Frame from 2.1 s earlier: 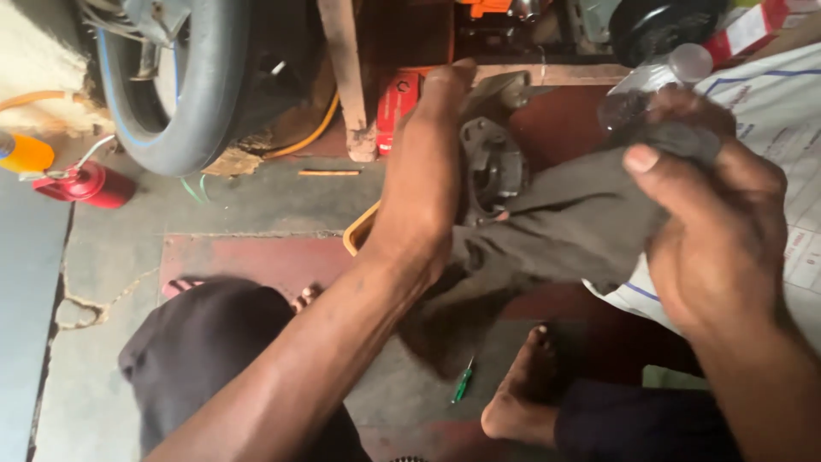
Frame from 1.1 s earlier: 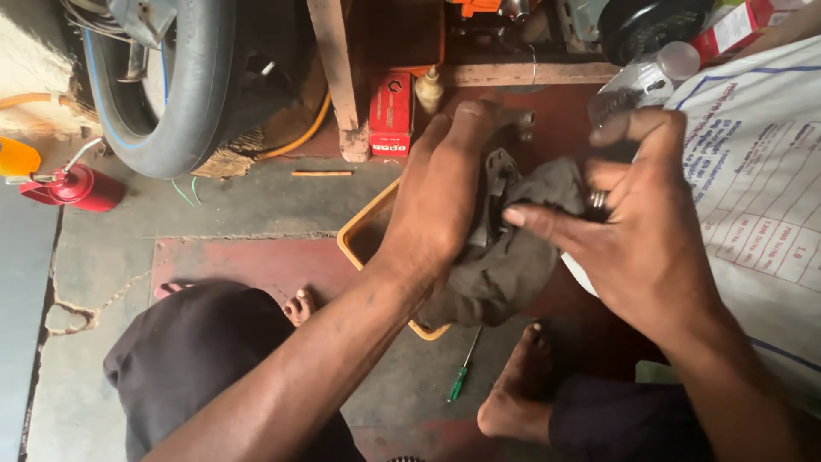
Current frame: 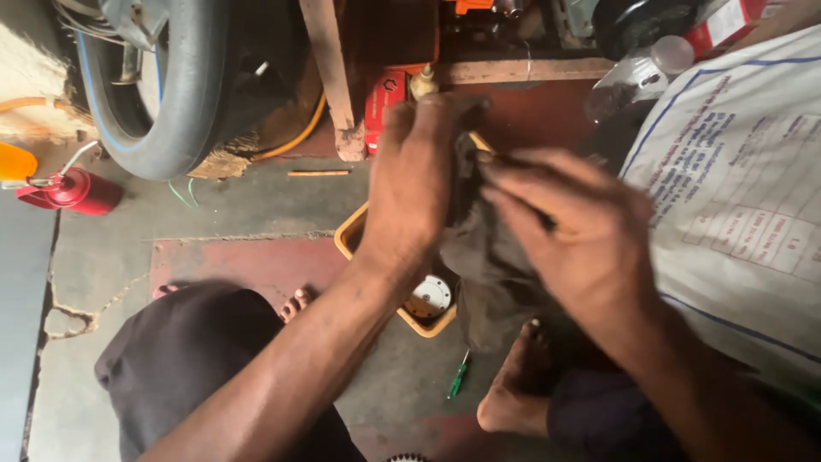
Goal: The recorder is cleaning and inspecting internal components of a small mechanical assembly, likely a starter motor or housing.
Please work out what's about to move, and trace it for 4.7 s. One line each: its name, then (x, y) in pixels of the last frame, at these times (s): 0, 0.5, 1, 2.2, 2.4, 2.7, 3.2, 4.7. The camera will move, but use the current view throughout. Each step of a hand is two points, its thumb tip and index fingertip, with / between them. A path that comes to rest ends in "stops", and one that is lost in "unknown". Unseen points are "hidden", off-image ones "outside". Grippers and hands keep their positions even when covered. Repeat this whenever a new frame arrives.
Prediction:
grey metal motor housing: (462, 160) (465, 152) (480, 165) (467, 135) (462, 142) (471, 128) (465, 141) (473, 127)
dirty grey-brown rag: (490, 257) (491, 245) (540, 267) (524, 267) (511, 264) (507, 249) (543, 276) (503, 249)
left hand: (446, 122)/(469, 102) (424, 104)/(465, 117) (425, 97)/(484, 110) (425, 100)/(440, 91) (405, 86)/(451, 91) (431, 88)/(455, 95) (392, 75)/(454, 85) (411, 68)/(468, 70)
right hand: (491, 194)/(493, 162) (490, 187)/(489, 161) (592, 140)/(575, 142) (518, 192)/(507, 179) (519, 184)/(527, 147) (499, 188)/(497, 166) (544, 170)/(556, 147) (502, 166)/(511, 146)

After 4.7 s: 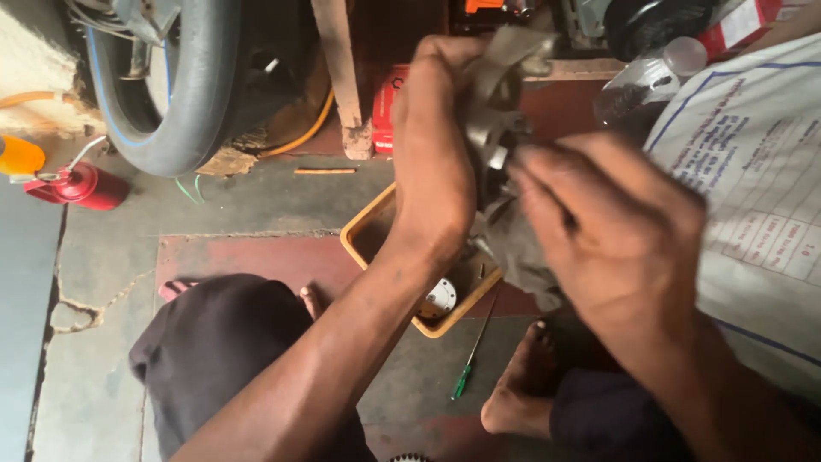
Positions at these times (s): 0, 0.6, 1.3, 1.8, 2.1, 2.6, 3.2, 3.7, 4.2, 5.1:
grey metal motor housing: (490, 122) (484, 120) (492, 100) (498, 120) (492, 130) (493, 143) (502, 119) (465, 118) (492, 116) (482, 120)
dirty grey-brown rag: (520, 250) (533, 263) (507, 278) (527, 277) (522, 283) (540, 244) (509, 281) (554, 246) (501, 261) (503, 269)
left hand: (428, 59)/(485, 63) (413, 56)/(484, 37) (435, 80)/(484, 68) (435, 79)/(483, 73) (429, 98)/(479, 79) (434, 81)/(485, 89) (463, 97)/(475, 91) (397, 77)/(456, 45) (438, 89)/(485, 71) (438, 102)/(474, 86)
right hand: (521, 164)/(532, 142) (571, 148)/(574, 127) (510, 174)/(505, 149) (513, 193)/(515, 169) (576, 154)/(552, 148) (532, 181)/(510, 164) (515, 190)/(511, 171) (635, 127)/(615, 115) (500, 188)/(501, 163) (488, 197)/(483, 172)

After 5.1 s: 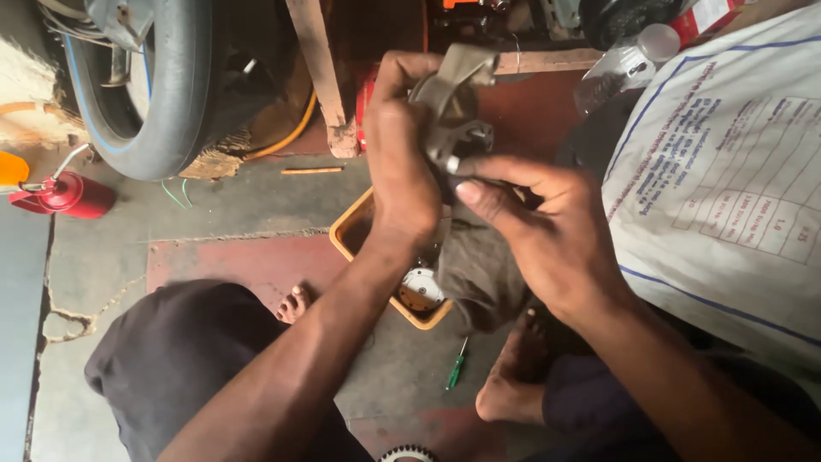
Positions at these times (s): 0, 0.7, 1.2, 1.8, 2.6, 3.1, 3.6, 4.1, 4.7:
grey metal motor housing: (452, 118) (450, 115) (458, 118) (492, 111) (441, 99) (451, 111) (452, 110) (462, 132) (475, 158)
dirty grey-brown rag: (481, 263) (480, 266) (558, 213) (484, 252) (449, 261) (461, 242) (481, 239) (516, 212) (500, 246)
left hand: (407, 102)/(443, 85) (409, 101)/(440, 91) (400, 59)/(448, 38) (472, 32)/(477, 49) (395, 24)/(395, 46) (391, 34)/(406, 51) (387, 19)/(422, 40) (429, 5)/(457, 43) (473, 50)/(469, 98)
right hand: (463, 193)/(457, 169) (466, 180)/(462, 166) (620, 91)/(633, 65) (476, 181)/(489, 157) (463, 183)/(470, 169) (461, 172)/(456, 150) (486, 176)/(477, 168) (552, 108)/(558, 85) (522, 142)/(514, 129)

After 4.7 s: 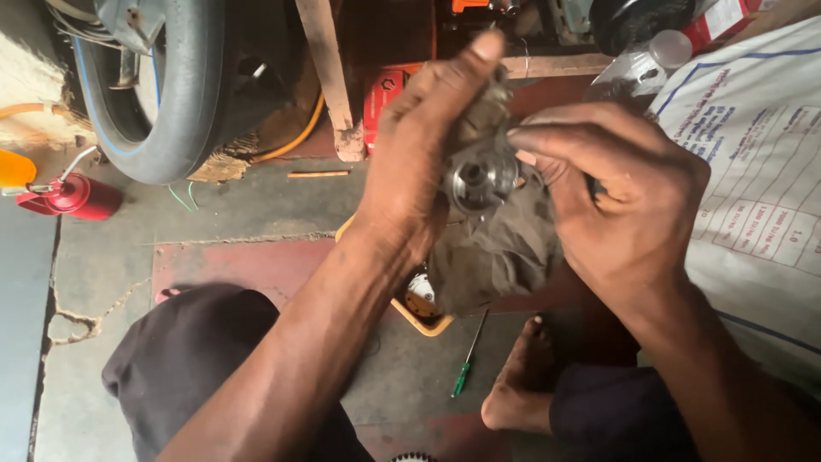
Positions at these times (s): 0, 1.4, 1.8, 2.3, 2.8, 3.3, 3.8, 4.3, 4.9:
grey metal motor housing: (481, 160) (468, 132) (475, 108) (451, 131) (452, 135) (443, 126) (444, 132) (435, 134) (437, 122)
dirty grey-brown rag: (507, 250) (475, 242) (466, 246) (462, 258) (485, 251) (473, 238) (487, 262) (469, 239) (472, 231)
left hand: (481, 51)/(475, 99) (463, 31)/(448, 77) (467, 29)/(453, 77) (378, 41)/(420, 49) (376, 59)/(413, 59) (353, 65)/(394, 60) (352, 79)/(405, 68) (349, 92)/(420, 80) (352, 77)/(410, 83)
right hand: (529, 145)/(522, 131) (510, 184)/(474, 163) (478, 188)/(476, 164) (473, 186)/(477, 151) (503, 192)/(479, 159) (532, 201)/(485, 152) (514, 148)/(521, 125) (477, 174)/(459, 133) (511, 157)/(483, 119)

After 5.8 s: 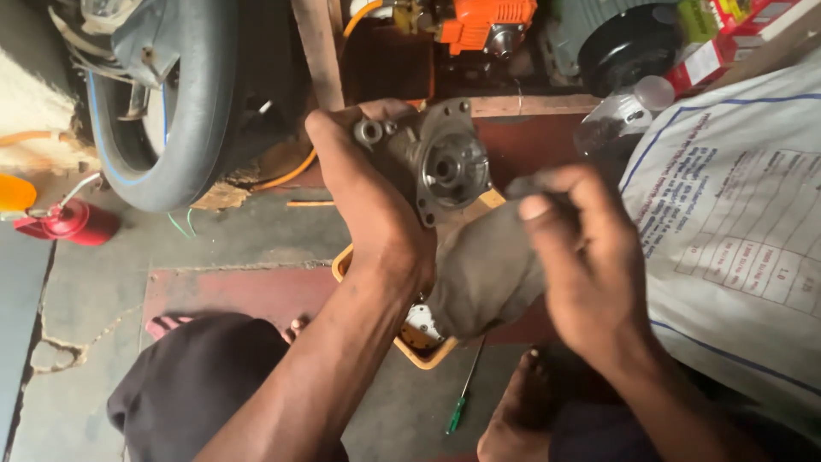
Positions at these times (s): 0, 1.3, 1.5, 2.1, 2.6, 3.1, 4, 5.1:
grey metal motor housing: (434, 159) (444, 175) (456, 176) (451, 177) (460, 181) (458, 183) (455, 260) (439, 244)
dirty grey-brown rag: (490, 269) (482, 284) (486, 279) (505, 275) (486, 318) (504, 269) (522, 323) (475, 316)
left hand: (321, 114)/(384, 111) (391, 119)/(408, 142) (397, 119)/(427, 140) (378, 112)/(420, 148) (380, 121)/(431, 140) (381, 122)/(418, 146) (391, 218)/(421, 223) (375, 210)/(409, 211)
right hand: (532, 204)/(529, 189) (502, 234)/(471, 205) (482, 230)/(468, 206) (517, 218)/(483, 195) (481, 238)/(480, 220) (496, 228)/(493, 209) (487, 300)/(490, 272) (470, 281)/(463, 257)

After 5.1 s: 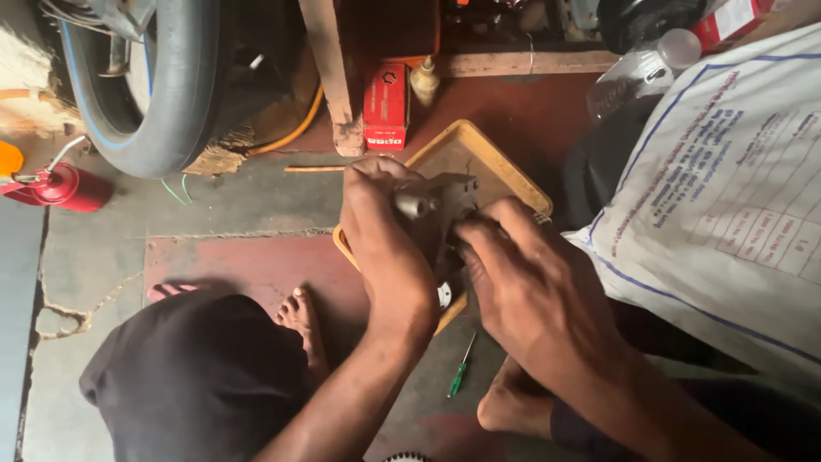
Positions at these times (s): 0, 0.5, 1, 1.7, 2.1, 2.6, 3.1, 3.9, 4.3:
grey metal motor housing: (436, 218) (432, 223) (429, 226) (458, 231) (456, 240) (445, 232) (455, 253) (486, 233) (473, 222)
dirty grey-brown rag: (477, 295) (454, 317) (487, 315) (535, 283) (513, 292) (549, 271) (521, 281) (517, 288) (567, 256)
left hand: (364, 181)/(403, 181) (361, 172)/(393, 177) (361, 168)/(402, 183) (382, 166)/(420, 171) (408, 166)/(448, 180) (360, 153)/(419, 164) (396, 153)/(433, 177) (432, 156)/(459, 151) (422, 165)/(445, 160)
right hand: (471, 258)/(464, 232) (485, 258)/(452, 233) (473, 257)/(440, 232) (541, 196)/(534, 178) (495, 241)/(462, 242) (554, 208)/(550, 193) (506, 251)/(489, 209) (529, 197)/(532, 198) (605, 182)/(600, 157)

